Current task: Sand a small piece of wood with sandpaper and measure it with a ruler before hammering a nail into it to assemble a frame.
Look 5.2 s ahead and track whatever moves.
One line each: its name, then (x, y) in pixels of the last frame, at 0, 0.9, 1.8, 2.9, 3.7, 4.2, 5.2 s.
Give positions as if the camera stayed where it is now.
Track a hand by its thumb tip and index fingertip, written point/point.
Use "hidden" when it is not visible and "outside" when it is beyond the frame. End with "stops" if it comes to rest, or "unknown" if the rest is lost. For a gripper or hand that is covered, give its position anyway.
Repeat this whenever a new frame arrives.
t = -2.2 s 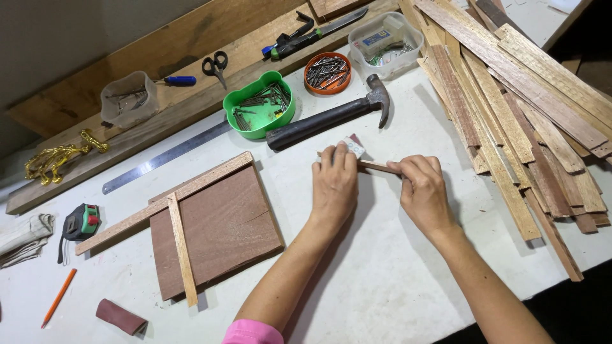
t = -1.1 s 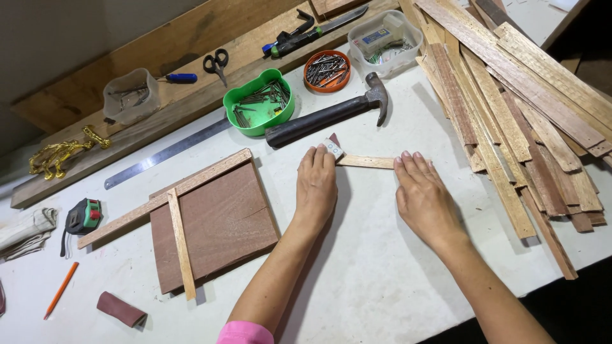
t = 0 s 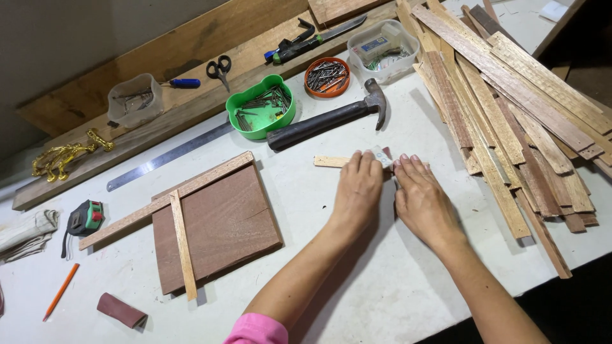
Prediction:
folded grey-backed sandpaper: (382, 157) (377, 160) (370, 155) (323, 143) (318, 142) (355, 156) (373, 191)
short light wood strip: (366, 164) (353, 162) (352, 159) (355, 162) (353, 162) (362, 166) (354, 167)
left hand: (369, 178)/(373, 164) (366, 183)/(369, 174) (363, 176)/(364, 166) (315, 166)/(319, 152) (313, 165)/(316, 152) (343, 177)/(347, 166) (365, 180)/(369, 166)
right hand: (403, 188)/(400, 163) (391, 181)/(385, 172) (395, 180)/(383, 170) (390, 179)/(381, 171) (391, 182)/(384, 175) (395, 183)/(387, 171) (400, 190)/(395, 177)

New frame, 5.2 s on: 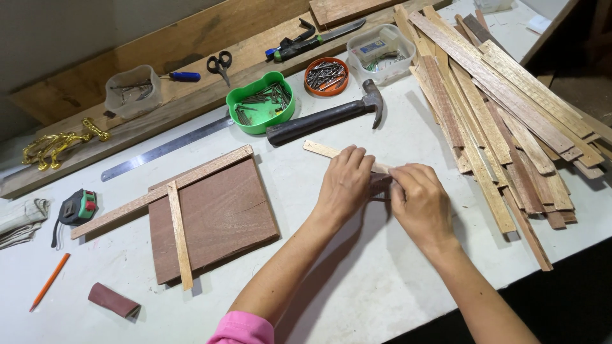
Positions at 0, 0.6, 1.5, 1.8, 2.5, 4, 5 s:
short light wood strip: (356, 161) (355, 157) (277, 171) (211, 200) (40, 299) outside outside
left hand: (366, 173)/(369, 160) (343, 160)/(345, 156) (255, 189)/(262, 169) (189, 223)/(191, 200) outside outside outside
right hand: (399, 183)/(394, 171) (368, 163)/(368, 157) (288, 180)/(274, 169) (218, 207)/(204, 197) (16, 308)/outside outside outside

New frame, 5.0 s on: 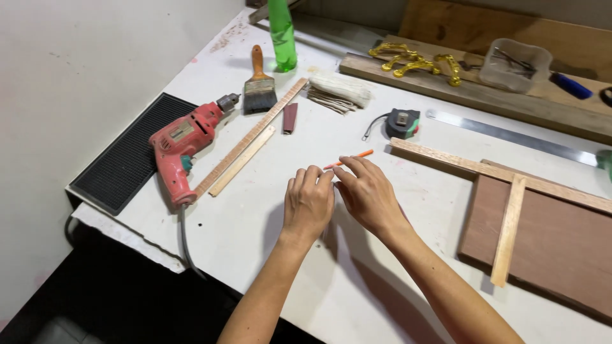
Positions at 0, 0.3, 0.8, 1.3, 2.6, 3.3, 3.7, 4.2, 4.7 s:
steel ruler: (516, 138) (516, 138) (516, 138) (516, 138) (516, 133) (609, 142) outside outside outside
left hand: (329, 184)/(331, 172) (379, 204)/(381, 195) (431, 204)/(436, 193) (494, 164)/(507, 156) (500, 132)/(513, 124) (575, 135)/(602, 134) outside outside outside
right hand: (341, 187)/(336, 168) (388, 208)/(388, 191) (443, 206)/(444, 190) (518, 171)/(519, 155) (538, 142)/(533, 130) outside outside outside outside

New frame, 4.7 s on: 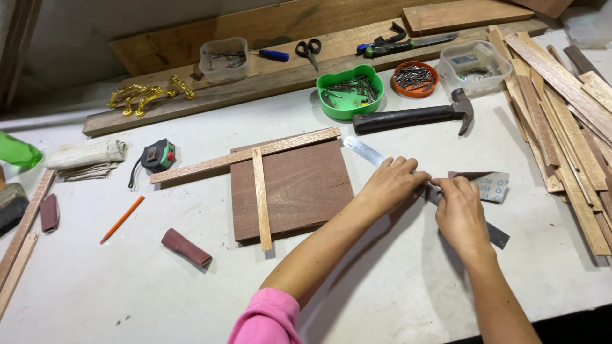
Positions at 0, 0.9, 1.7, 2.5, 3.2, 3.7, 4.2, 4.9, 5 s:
short light wood strip: (16, 274) (16, 274) (16, 274) (34, 290) (27, 286) (82, 233) (215, 191) (327, 176) (328, 175)
steel ruler: (426, 189) (438, 185) stops
left hand: (415, 186)/(426, 180) (206, 212)/(205, 200) (16, 308)/(7, 297) outside outside (43, 261)/(39, 259) (196, 214)/(193, 208) (326, 192)/(320, 183) (327, 189)/(319, 182)
right hand: (443, 197)/(436, 179) (219, 210)/(215, 193) (22, 305)/(2, 298) outside outside (51, 246)/(34, 247) (216, 197)/(194, 190) (340, 184)/(321, 172) (342, 182)/(323, 169)

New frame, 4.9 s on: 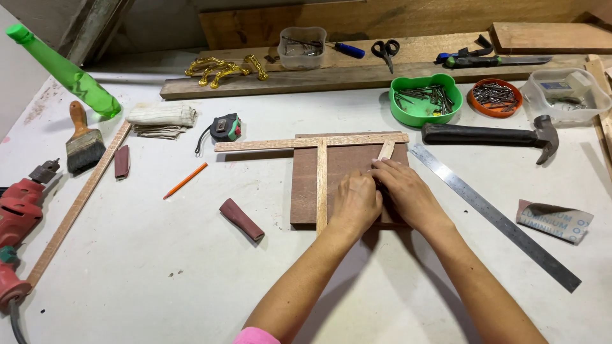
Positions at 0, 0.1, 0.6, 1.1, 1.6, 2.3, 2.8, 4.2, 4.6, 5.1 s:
short light wood strip: (375, 177) (376, 175) (374, 184) (374, 184) (374, 184) (374, 184) (376, 186) (396, 188) stops
T-shaped wooden frame piece: (314, 142) (314, 142) (317, 141) (311, 140) (300, 140) stops
left hand: (373, 191)/(368, 182) (375, 189)/(367, 180) (357, 148)/(363, 138) (351, 144)/(360, 137) (339, 144)/(350, 136) (351, 149)/(359, 136) (388, 161)/(379, 149) (402, 160)/(391, 145) (404, 160)/(392, 146) (411, 157)/(400, 141)
right hand: (389, 186)/(373, 171) (391, 185)/(375, 169) (406, 143)/(398, 125) (408, 142)/(396, 127) (396, 141)/(383, 125) (398, 146)/(390, 123) (408, 152)/(397, 126) (406, 151)/(395, 134) (406, 153)/(395, 134) (425, 158)/(420, 138)

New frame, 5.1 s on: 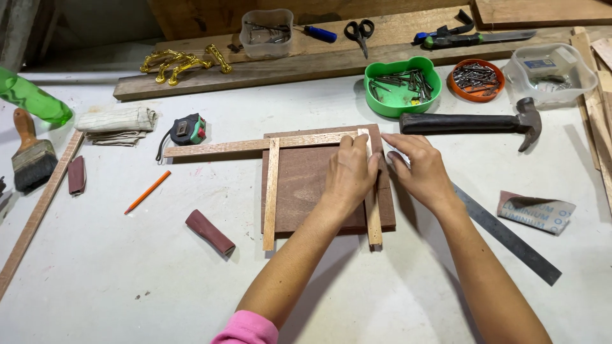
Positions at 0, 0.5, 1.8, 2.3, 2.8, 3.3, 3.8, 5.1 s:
steel ruler: (477, 211) (466, 205) (393, 199) (352, 212) (348, 215) (347, 214) (348, 197) (380, 160)
left hand: (377, 156)/(364, 138) (394, 174)/(398, 160) (382, 168)/(371, 135) (338, 170)/(331, 141) (335, 173)/(331, 150) (333, 171)/(333, 149) (340, 161)/(340, 143) (349, 165)/(367, 153)
right hand: (392, 157)/(384, 134) (419, 183)/(423, 159) (387, 148)/(397, 128) (361, 165)/(361, 133) (356, 171)/(357, 135) (357, 171)/(357, 135) (358, 173)/(357, 134) (384, 151)/(384, 141)

